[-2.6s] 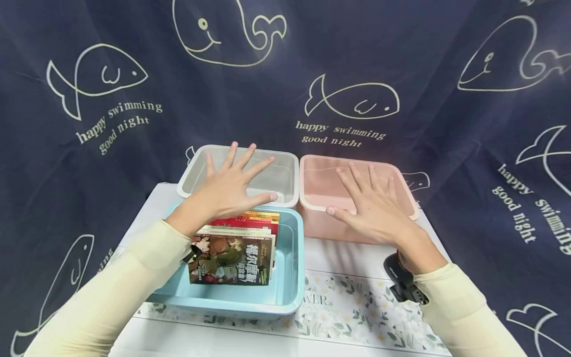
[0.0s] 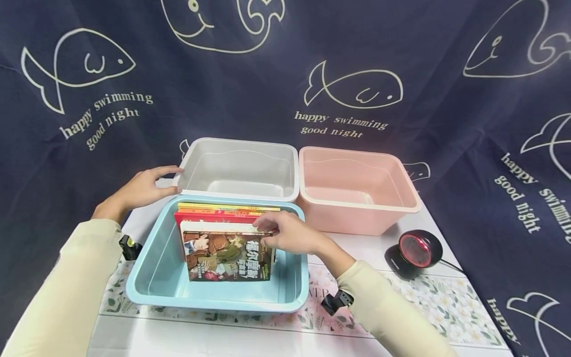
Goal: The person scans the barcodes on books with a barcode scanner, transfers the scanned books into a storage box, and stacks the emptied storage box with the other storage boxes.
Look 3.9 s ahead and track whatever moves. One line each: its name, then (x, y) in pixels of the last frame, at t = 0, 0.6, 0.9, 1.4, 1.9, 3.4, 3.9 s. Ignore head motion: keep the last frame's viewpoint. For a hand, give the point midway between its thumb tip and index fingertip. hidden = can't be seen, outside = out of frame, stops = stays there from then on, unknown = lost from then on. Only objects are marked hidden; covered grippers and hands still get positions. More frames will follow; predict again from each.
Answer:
brown illustrated book: (228, 256) (225, 261) (219, 265) (216, 271) (217, 275) (263, 212) (338, 211)
right hand: (263, 234) (261, 237) (257, 242) (251, 252) (246, 264) (308, 200) (386, 209)

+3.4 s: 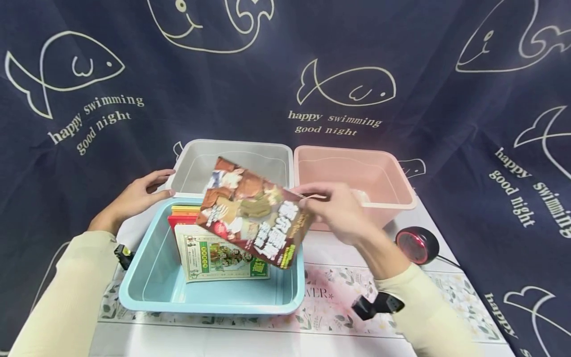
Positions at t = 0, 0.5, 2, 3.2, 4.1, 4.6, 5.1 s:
brown illustrated book: (255, 213) (330, 211) (391, 281) (355, 204) (276, 154) (250, 158) (233, 180)
right hand: (302, 201) (380, 208) (432, 290) (406, 201) (318, 142) (284, 142) (264, 162)

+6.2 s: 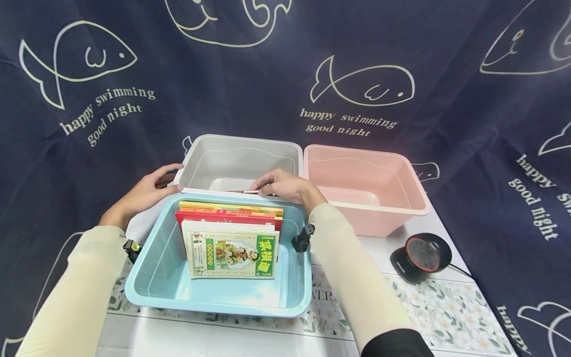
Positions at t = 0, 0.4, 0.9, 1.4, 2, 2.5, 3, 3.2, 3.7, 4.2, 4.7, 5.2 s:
cream book with bright green title panels: (232, 254) (232, 254) (232, 254) (232, 254) (232, 254) (232, 258) (231, 259) (229, 262) (230, 266) (238, 236) (286, 197) (353, 212)
right hand: (260, 193) (259, 195) (261, 186) (270, 195) (273, 228) (268, 240) (260, 245) (255, 251) (252, 245) (267, 213) (325, 181) (394, 203)

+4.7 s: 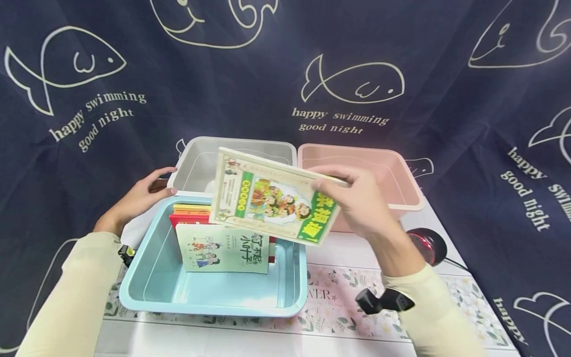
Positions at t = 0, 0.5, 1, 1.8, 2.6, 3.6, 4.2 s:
cream book with bright green title panels: (277, 196) (344, 209) (380, 244) (406, 290) (393, 252) (321, 167) (271, 150)
right hand: (316, 179) (385, 199) (419, 237) (446, 293) (436, 252) (357, 155) (298, 134)

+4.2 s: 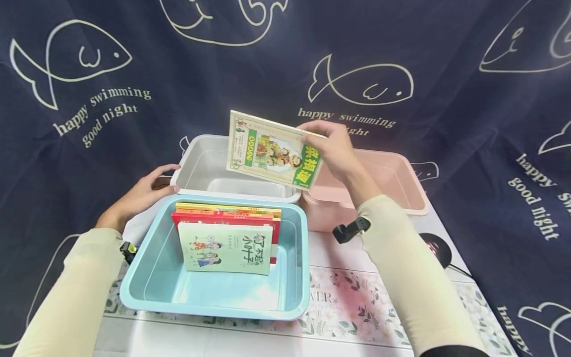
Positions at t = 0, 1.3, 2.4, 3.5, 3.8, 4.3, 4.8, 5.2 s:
cream book with bright green title panels: (277, 151) (237, 186) (235, 194) (242, 188) stops
right hand: (304, 135) (257, 177) (255, 193) (266, 219) (267, 227) (266, 228) (264, 228) (260, 233)

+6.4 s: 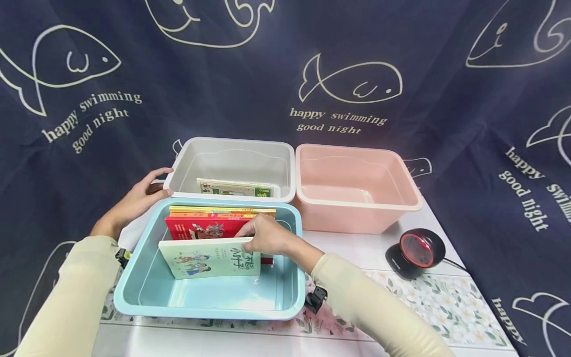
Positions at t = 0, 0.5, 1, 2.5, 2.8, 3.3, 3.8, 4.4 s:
pale mint book with cartoon children: (213, 258) (217, 255) (225, 226) (357, 220) (382, 249) (404, 285) (408, 290) (390, 236)
right hand: (242, 249) (245, 240) (259, 214) (401, 224) (427, 255) (448, 293) (450, 299) (437, 238)

